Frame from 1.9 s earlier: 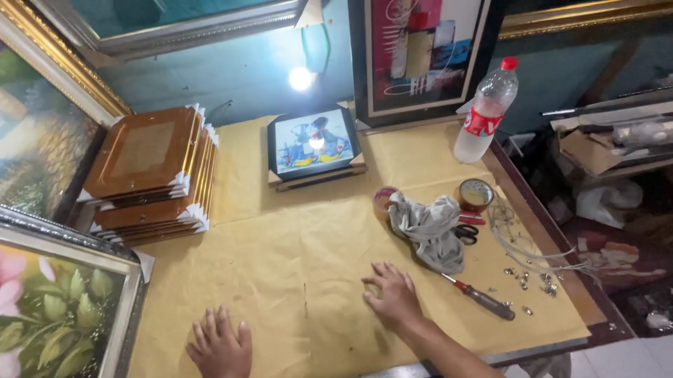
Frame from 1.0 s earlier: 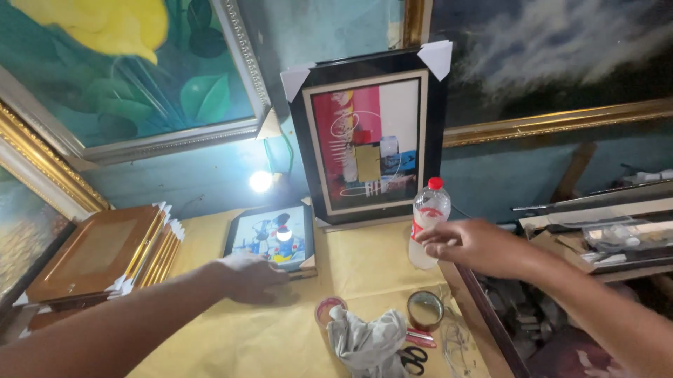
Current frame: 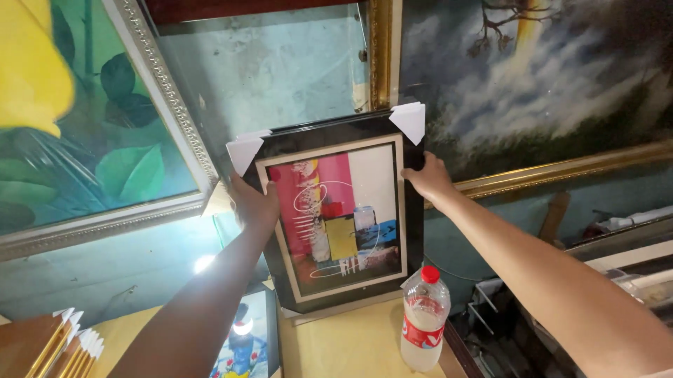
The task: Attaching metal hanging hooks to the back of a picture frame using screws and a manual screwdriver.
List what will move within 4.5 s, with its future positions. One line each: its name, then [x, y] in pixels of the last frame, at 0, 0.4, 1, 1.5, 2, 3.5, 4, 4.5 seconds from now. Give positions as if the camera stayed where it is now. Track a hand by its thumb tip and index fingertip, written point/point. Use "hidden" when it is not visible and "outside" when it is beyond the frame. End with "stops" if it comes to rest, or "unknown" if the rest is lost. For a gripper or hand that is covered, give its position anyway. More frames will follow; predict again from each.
black-framed pink abstract painting: [334, 213] [338, 217] [323, 209] [140, 315] outside outside outside outside
left hand: [272, 181]/[231, 172] [271, 219]/[249, 216] [194, 240]/[185, 239] outside outside outside outside outside
right hand: [395, 173]/[422, 156] [401, 214]/[423, 187] [434, 170]/[448, 154] [293, 258]/[317, 235] outside outside outside outside

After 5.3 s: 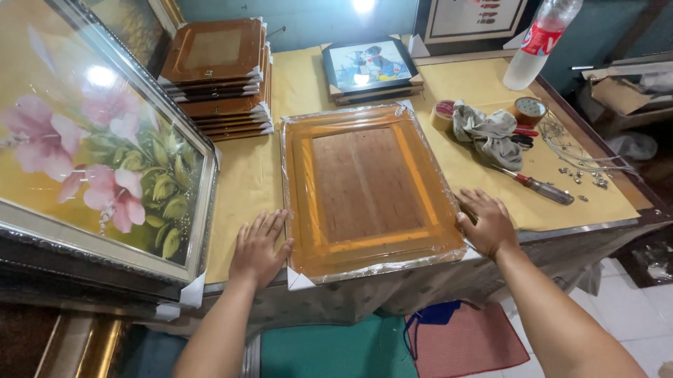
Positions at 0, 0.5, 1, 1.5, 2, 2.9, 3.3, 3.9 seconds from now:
right hand: [457, 215]/[455, 196] [458, 216]/[462, 184] [458, 215]/[463, 183] [459, 216]/[465, 182] [458, 216]/[463, 182] [457, 213]/[455, 197] stops

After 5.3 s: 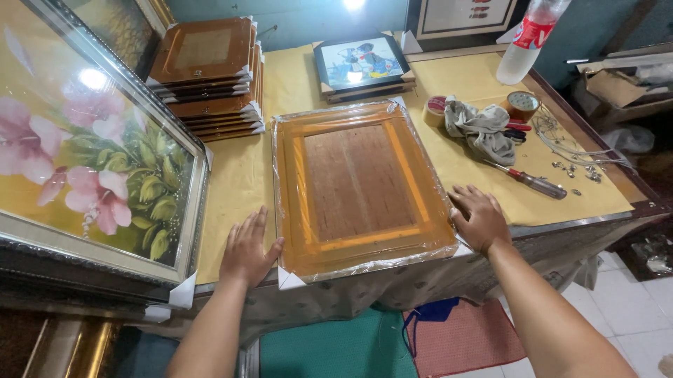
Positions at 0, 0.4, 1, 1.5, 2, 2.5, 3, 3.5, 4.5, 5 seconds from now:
left hand: [282, 238]/[267, 210] [283, 238]/[274, 214] [284, 239]/[276, 214] [283, 236]/[274, 211] [285, 235]/[277, 209] [322, 189]/[279, 167] [473, 146]/[472, 165] [589, 155]/[587, 158] [576, 142]/[579, 132] [593, 145]/[593, 141]
right hand: [451, 211]/[448, 192] [451, 212]/[456, 180] [453, 213]/[455, 181] [452, 210]/[446, 192] [455, 206]/[446, 189] [456, 197]/[448, 179] [522, 166]/[508, 161] [611, 148]/[598, 147] [589, 159]/[584, 154] [608, 147]/[596, 146]

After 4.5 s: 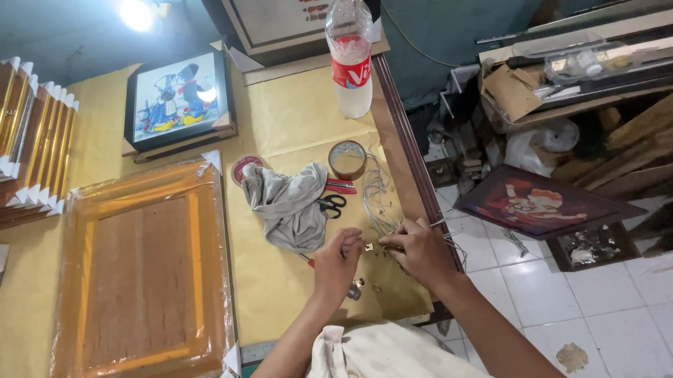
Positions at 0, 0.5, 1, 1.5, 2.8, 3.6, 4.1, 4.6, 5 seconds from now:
left hand: [358, 245]/[360, 233] [377, 249]/[379, 242] [379, 248]/[380, 239] [374, 246]/[387, 238] [375, 254]/[375, 251] [367, 228]/[385, 229] [364, 230]/[380, 228] [366, 231]/[385, 233] [367, 231]/[384, 234]
right hand: [389, 251]/[385, 245] [405, 243]/[396, 237] [401, 247]/[405, 246] [397, 242]/[394, 221] [410, 248]/[412, 247] [411, 249]/[406, 244] [402, 259]/[407, 256] [404, 264]/[406, 259] [404, 261]/[405, 261]

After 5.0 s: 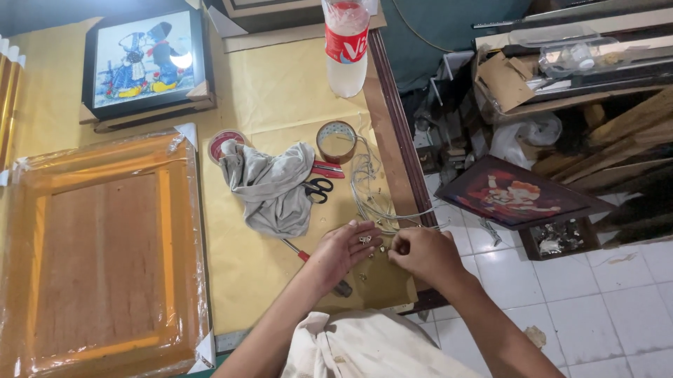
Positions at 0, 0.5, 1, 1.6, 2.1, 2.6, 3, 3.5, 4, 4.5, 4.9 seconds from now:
bunch of small metal hanging hooks: [365, 239] [367, 243] [355, 242] [347, 253] [308, 264] [319, 268] [217, 279] [90, 292] [78, 294] [64, 296] [71, 297]
left hand: [355, 220]/[373, 223] [359, 230]/[377, 227] [347, 221]/[367, 220] [338, 233]/[358, 230] [293, 242]/[323, 239] [307, 247]/[333, 244] [233, 272]/[236, 255] [98, 301]/[101, 279] [69, 295]/[65, 292] [62, 299]/[59, 297] [62, 301]/[61, 300]
right hand: [392, 253]/[393, 252] [380, 245]/[381, 240] [385, 251]/[388, 247] [380, 254]/[385, 257] [374, 252]/[376, 249] [361, 257]/[368, 260] [262, 271]/[260, 265] [103, 286]/[91, 275] [90, 282]/[83, 274] [77, 289]/[72, 276] [84, 289]/[78, 277]

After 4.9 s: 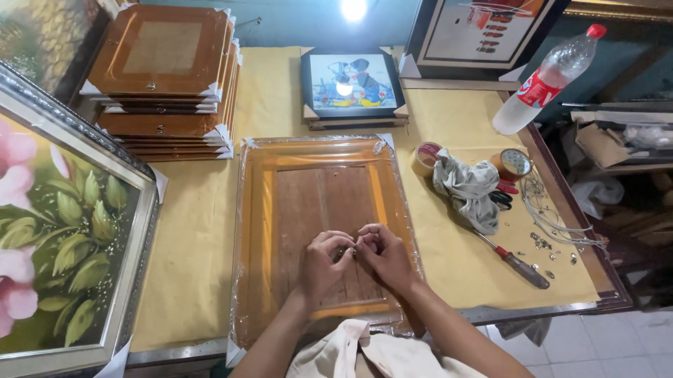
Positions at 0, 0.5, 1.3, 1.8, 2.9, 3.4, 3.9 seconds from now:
right hand: [358, 245]/[359, 233] [356, 245]/[357, 236] [351, 250]/[348, 245] stops

